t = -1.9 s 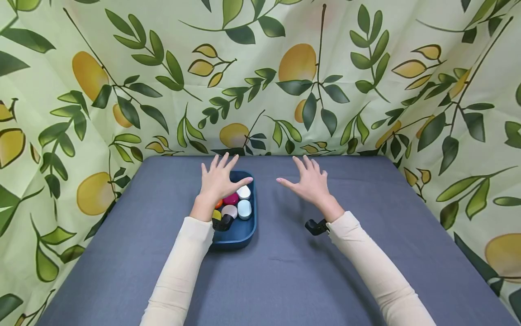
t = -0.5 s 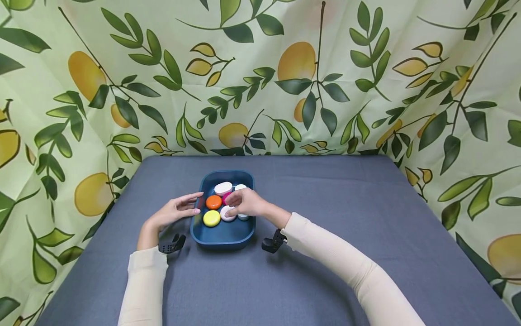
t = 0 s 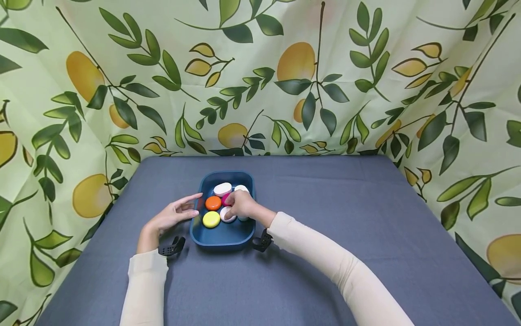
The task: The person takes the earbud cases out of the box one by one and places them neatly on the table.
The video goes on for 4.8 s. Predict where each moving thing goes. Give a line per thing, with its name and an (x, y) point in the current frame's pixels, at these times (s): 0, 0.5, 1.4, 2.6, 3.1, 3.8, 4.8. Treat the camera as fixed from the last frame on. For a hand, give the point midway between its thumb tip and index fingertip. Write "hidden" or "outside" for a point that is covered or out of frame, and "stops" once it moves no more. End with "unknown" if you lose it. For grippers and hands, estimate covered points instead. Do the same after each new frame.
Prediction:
round pale pink earbud case: (228, 215) (228, 217) (230, 207) (269, 190) stops
right hand: (226, 213) (226, 219) (229, 209) (272, 190) (270, 193) (266, 182) (216, 216)

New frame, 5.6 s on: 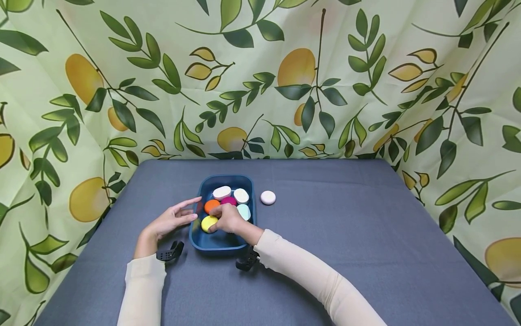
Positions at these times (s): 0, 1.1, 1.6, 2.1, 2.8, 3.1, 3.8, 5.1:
round yellow earbud case: (209, 224) (210, 222) (215, 214) (234, 201) (269, 194) (280, 195) (285, 196) (286, 198)
right hand: (209, 224) (208, 225) (214, 215) (235, 202) (272, 195) (283, 196) (289, 197) (266, 183)

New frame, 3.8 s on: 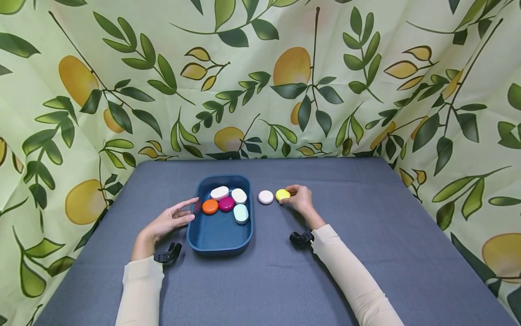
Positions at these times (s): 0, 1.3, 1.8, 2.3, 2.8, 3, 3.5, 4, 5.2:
oval pinkish-white earbud case: (220, 192) (220, 192) (220, 192) (220, 192) (218, 193) (216, 193) (217, 194) (214, 189) (275, 192)
right hand: (286, 196) (263, 183) (236, 181) (221, 187) (219, 193) (219, 194) (219, 196) (217, 192) (282, 196)

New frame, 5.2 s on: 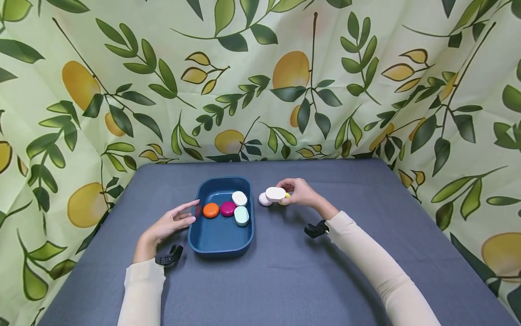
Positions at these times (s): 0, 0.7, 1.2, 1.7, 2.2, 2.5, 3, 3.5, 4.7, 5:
oval pinkish-white earbud case: (275, 194) (304, 196) stops
round orange earbud case: (211, 210) (211, 210) (211, 210) (211, 210) (211, 210) (211, 210) (211, 210) (210, 211) (211, 201) (211, 197)
right hand: (282, 197) (311, 200) (311, 198) (293, 192) (252, 192) (224, 194) (207, 198) (209, 207) (210, 201) (211, 198)

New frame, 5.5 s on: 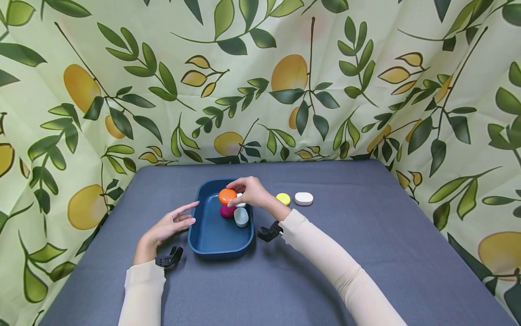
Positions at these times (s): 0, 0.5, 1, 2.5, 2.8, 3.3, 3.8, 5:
round orange earbud case: (227, 197) (249, 201) (263, 211) (267, 219) stops
oval white earbud case: (239, 201) (239, 201) (239, 201) (239, 201) (239, 201) (239, 201) hidden (229, 202)
right hand: (228, 197) (249, 202) (264, 213) (263, 214) (251, 211) (232, 201) (229, 194) (231, 205)

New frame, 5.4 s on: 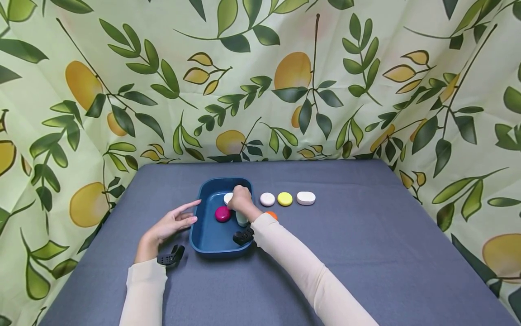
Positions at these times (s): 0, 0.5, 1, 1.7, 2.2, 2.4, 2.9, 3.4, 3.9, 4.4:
oval white earbud case: (230, 198) (231, 188) (244, 195) (275, 206) (287, 215) (289, 216) stops
right hand: (232, 203) (232, 190) (243, 197) (276, 208) (289, 218) (291, 219) (292, 220) (288, 214) (272, 205) (249, 202)

